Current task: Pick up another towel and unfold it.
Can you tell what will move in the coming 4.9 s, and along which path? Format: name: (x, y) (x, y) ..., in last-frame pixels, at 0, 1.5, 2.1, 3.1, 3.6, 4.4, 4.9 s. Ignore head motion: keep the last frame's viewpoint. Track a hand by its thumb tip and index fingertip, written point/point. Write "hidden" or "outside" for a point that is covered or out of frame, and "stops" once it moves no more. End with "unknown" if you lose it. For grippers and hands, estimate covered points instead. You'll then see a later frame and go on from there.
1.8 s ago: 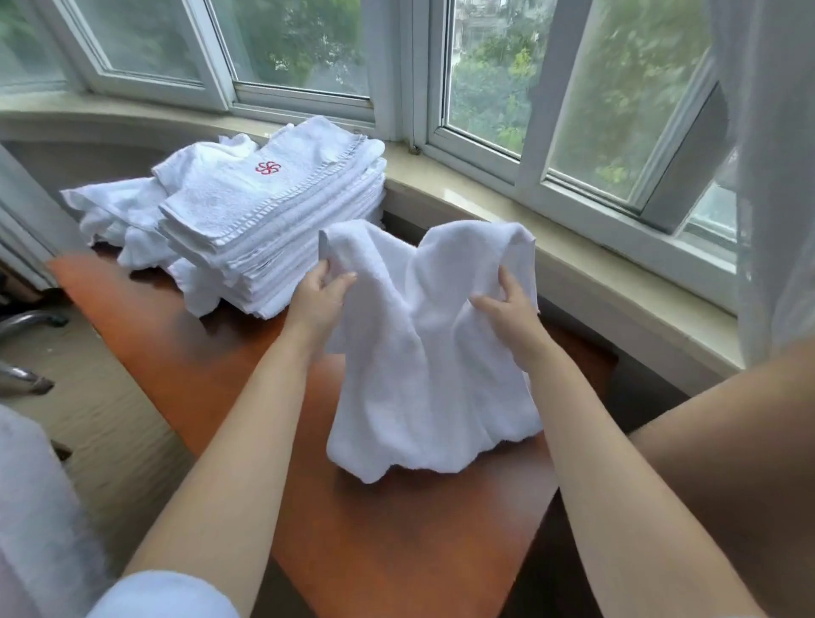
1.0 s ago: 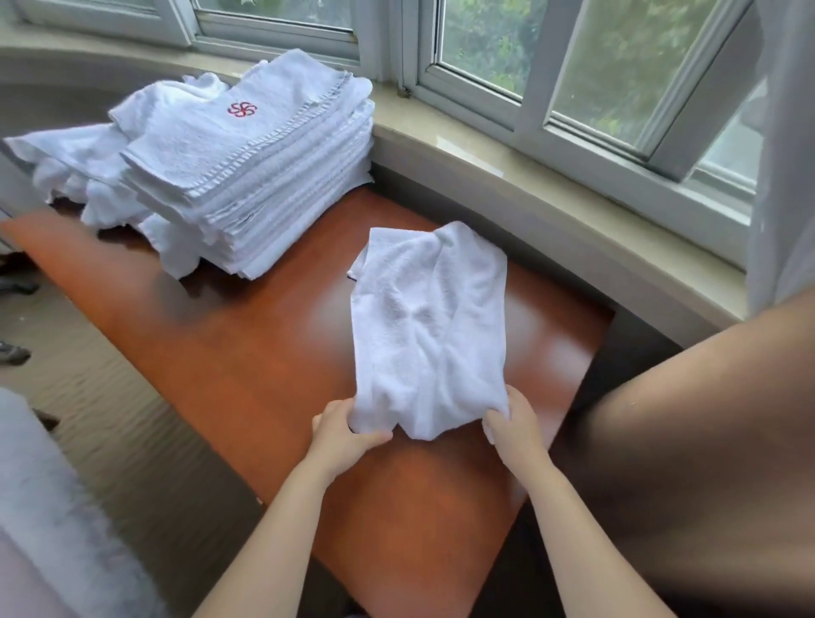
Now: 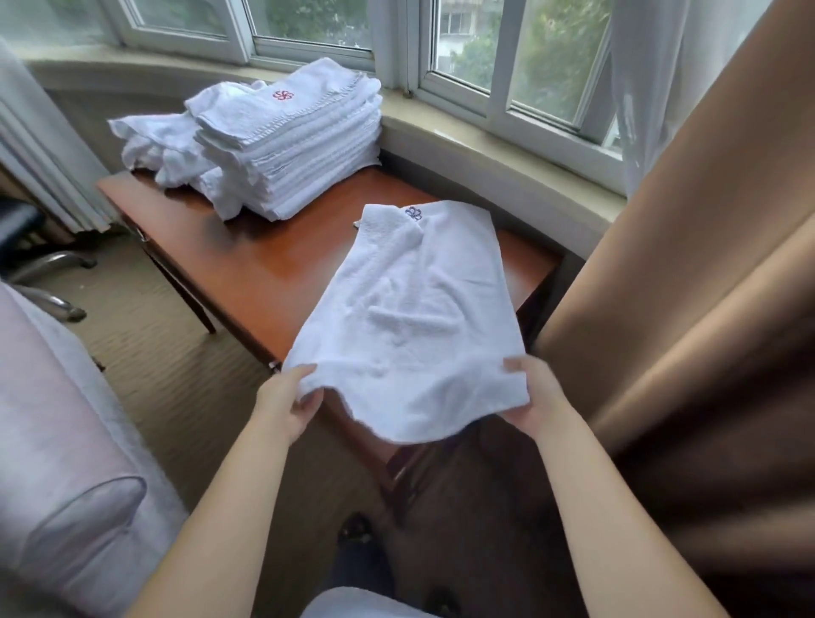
white towel with purple flower: (414, 321) (404, 330) (414, 318) (401, 255) (388, 214) (388, 231) (400, 252)
left hand: (319, 366)/(311, 360) (308, 247)/(317, 253) (347, 248)/(335, 258) (311, 166)/(310, 171) (247, 114)/(248, 114) (285, 157)/(288, 153) (297, 265)/(309, 259)
right hand: (497, 366)/(483, 356) (519, 273)/(514, 289) (499, 250)/(498, 254) (501, 173)/(498, 185) (534, 111)/(535, 118) (498, 139)/(495, 142) (487, 272)/(499, 268)

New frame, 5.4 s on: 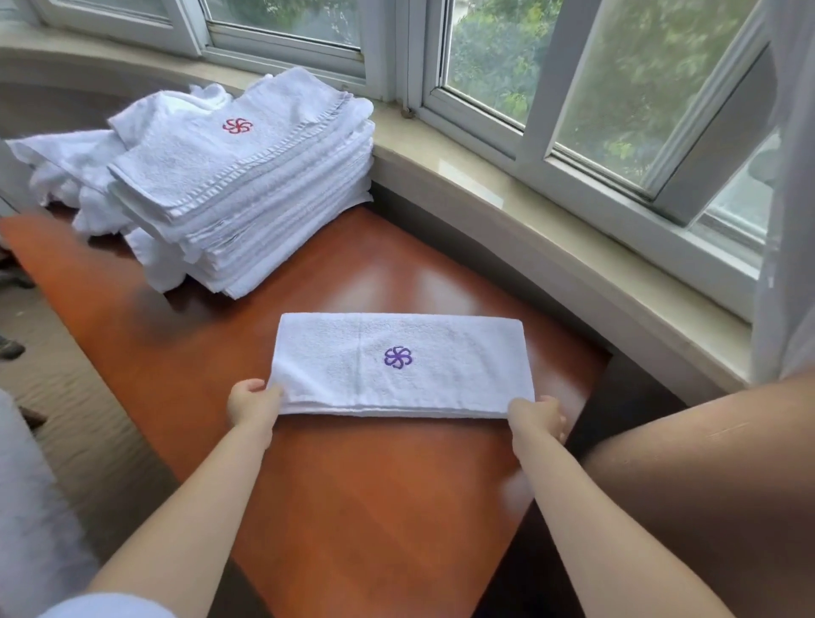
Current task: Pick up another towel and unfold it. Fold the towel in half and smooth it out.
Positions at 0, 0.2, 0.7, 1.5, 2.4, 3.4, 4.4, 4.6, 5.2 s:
white towel with purple flower: (401, 364) (403, 364) (396, 465) outside outside outside (13, 49) outside (35, 69)
left hand: (279, 390)/(262, 384) (296, 372)/(278, 381) (276, 466)/(271, 456) (216, 599)/(207, 558) outside outside (61, 8)/(56, 12) outside (115, 84)/(113, 78)
right hand: (522, 408)/(539, 398) (505, 398)/(521, 398) (517, 484)/(534, 479) (439, 511)/(427, 476) outside/(4, 306) outside (83, 49)/(109, 55) (61, 32)/(85, 27) (95, 89)/(119, 116)

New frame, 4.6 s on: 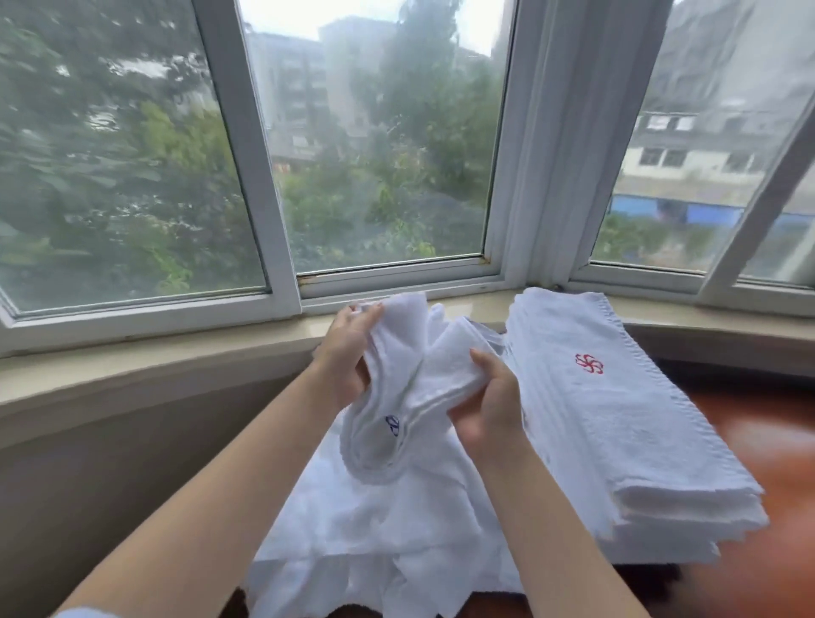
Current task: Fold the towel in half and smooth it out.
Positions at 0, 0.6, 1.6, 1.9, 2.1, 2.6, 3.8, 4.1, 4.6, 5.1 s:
white towel with purple flower: (405, 389) (399, 427) (668, 320) (653, 385) (652, 389) (626, 369) (616, 378) stops
left hand: (384, 306)/(376, 314) (390, 387)/(383, 381) (576, 223)/(567, 224) (590, 311)/(560, 306) (587, 313)/(569, 288) (540, 315)/(546, 291) (355, 427)/(367, 417) (308, 447)/(321, 437) (341, 407)/(350, 403) (344, 395)/(350, 401)
right hand: (461, 355)/(446, 337) (420, 405)/(441, 422) (713, 378)/(723, 354) (681, 463)/(688, 451) (665, 467)/(676, 458) (667, 443)/(684, 416) (446, 514)/(455, 524) (391, 495)/(394, 496) (359, 432)/(404, 422) (383, 445)/(392, 445)

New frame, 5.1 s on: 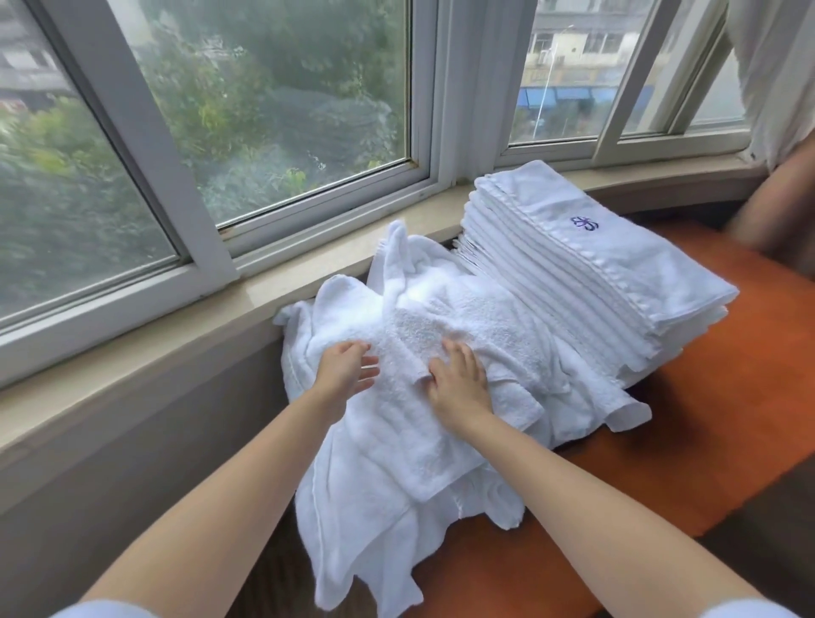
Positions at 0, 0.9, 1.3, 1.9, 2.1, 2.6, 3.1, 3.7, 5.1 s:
white towel with red flower: (439, 363) (433, 410) (399, 468) (379, 536) (395, 525) (478, 519) (763, 499) outside outside
left hand: (363, 346)/(372, 349) (364, 425)/(395, 420) (335, 468)/(353, 446) (342, 456)/(334, 468) (348, 425)/(336, 418) (448, 395)/(445, 396) (704, 410)/(699, 408) (789, 369)/(775, 365) outside
right hand: (423, 377)/(428, 374) (465, 363)/(468, 374) (432, 391)/(496, 371) (417, 446)/(424, 435) (443, 434)/(456, 424) (533, 411)/(527, 411) (780, 397)/(758, 402) outside outside

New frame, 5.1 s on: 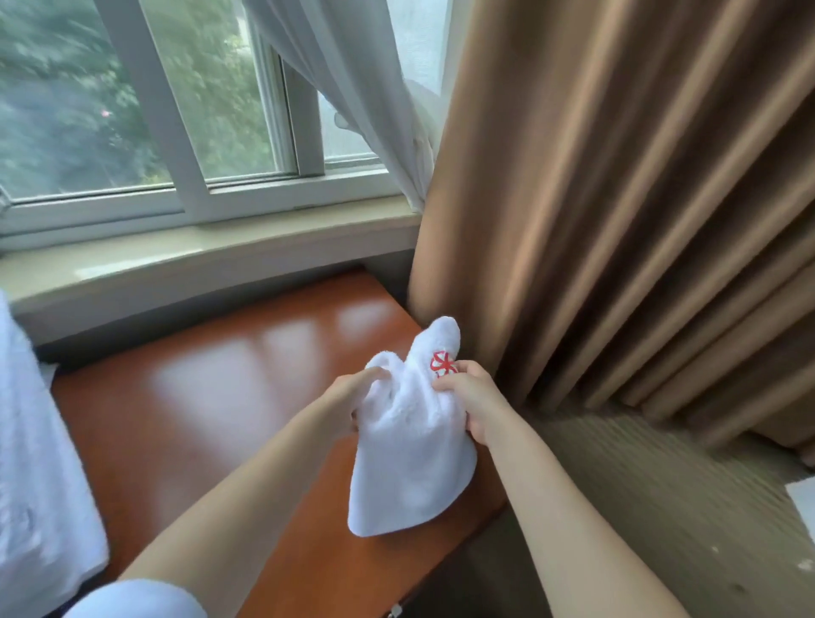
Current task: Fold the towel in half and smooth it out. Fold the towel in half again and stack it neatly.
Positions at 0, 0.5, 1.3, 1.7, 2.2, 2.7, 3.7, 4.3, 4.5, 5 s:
white towel with red flower: (411, 440) (465, 459) (293, 356) (317, 353) (414, 399) (381, 406) (419, 413) (458, 447) (418, 390) (320, 357)
left hand: (392, 380)/(389, 388) (427, 402)/(428, 402) (306, 431)/(280, 444) (334, 447)/(329, 433) (486, 493)/(489, 512) (354, 424)/(348, 413) (325, 446)/(331, 461) (394, 478)/(378, 487) (331, 387)/(309, 387) (322, 429)/(316, 449)
right hand: (431, 384)/(440, 369) (448, 378)/(449, 376) (376, 358)/(388, 347) (363, 351)/(349, 346) (451, 376)/(442, 370) (426, 387)/(429, 380) (465, 340)/(465, 340) (490, 359)/(485, 356) (425, 305)/(416, 301) (411, 318)/(405, 318)

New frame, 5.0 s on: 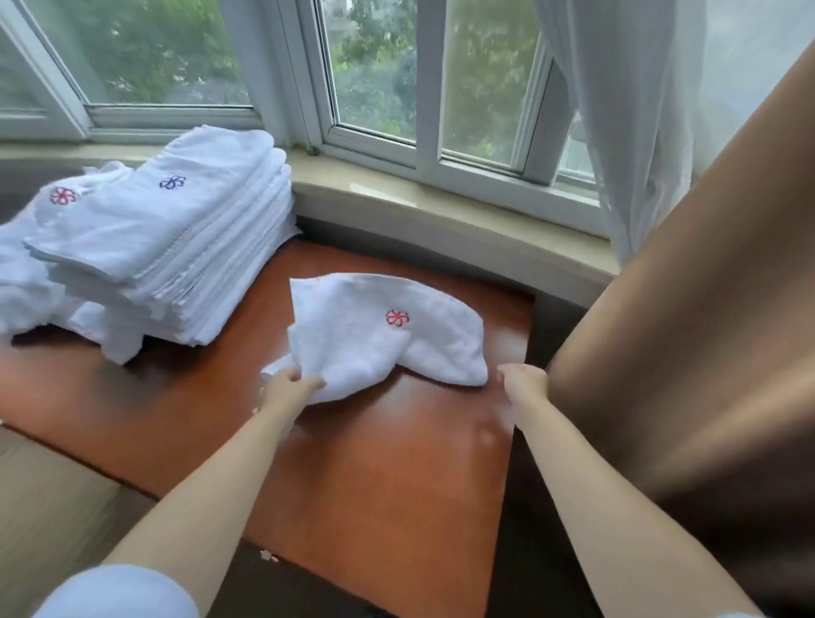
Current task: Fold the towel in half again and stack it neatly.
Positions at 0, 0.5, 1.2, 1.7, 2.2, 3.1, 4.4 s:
white towel with red flower: (376, 331) (378, 367) (394, 403) (383, 370) (401, 403) (405, 380) (410, 417)
left hand: (327, 382)/(308, 389) (337, 424)/(326, 414) (346, 387)/(342, 378) (346, 386)/(342, 382) (356, 428)/(348, 431) (324, 440)/(318, 452) (328, 438)/(320, 435)
right hand: (499, 372)/(495, 367) (458, 410)/(456, 415) (431, 367)/(453, 354) (393, 400)/(409, 365) (469, 408)/(462, 408) (502, 406)/(505, 414) (524, 464)/(532, 466)

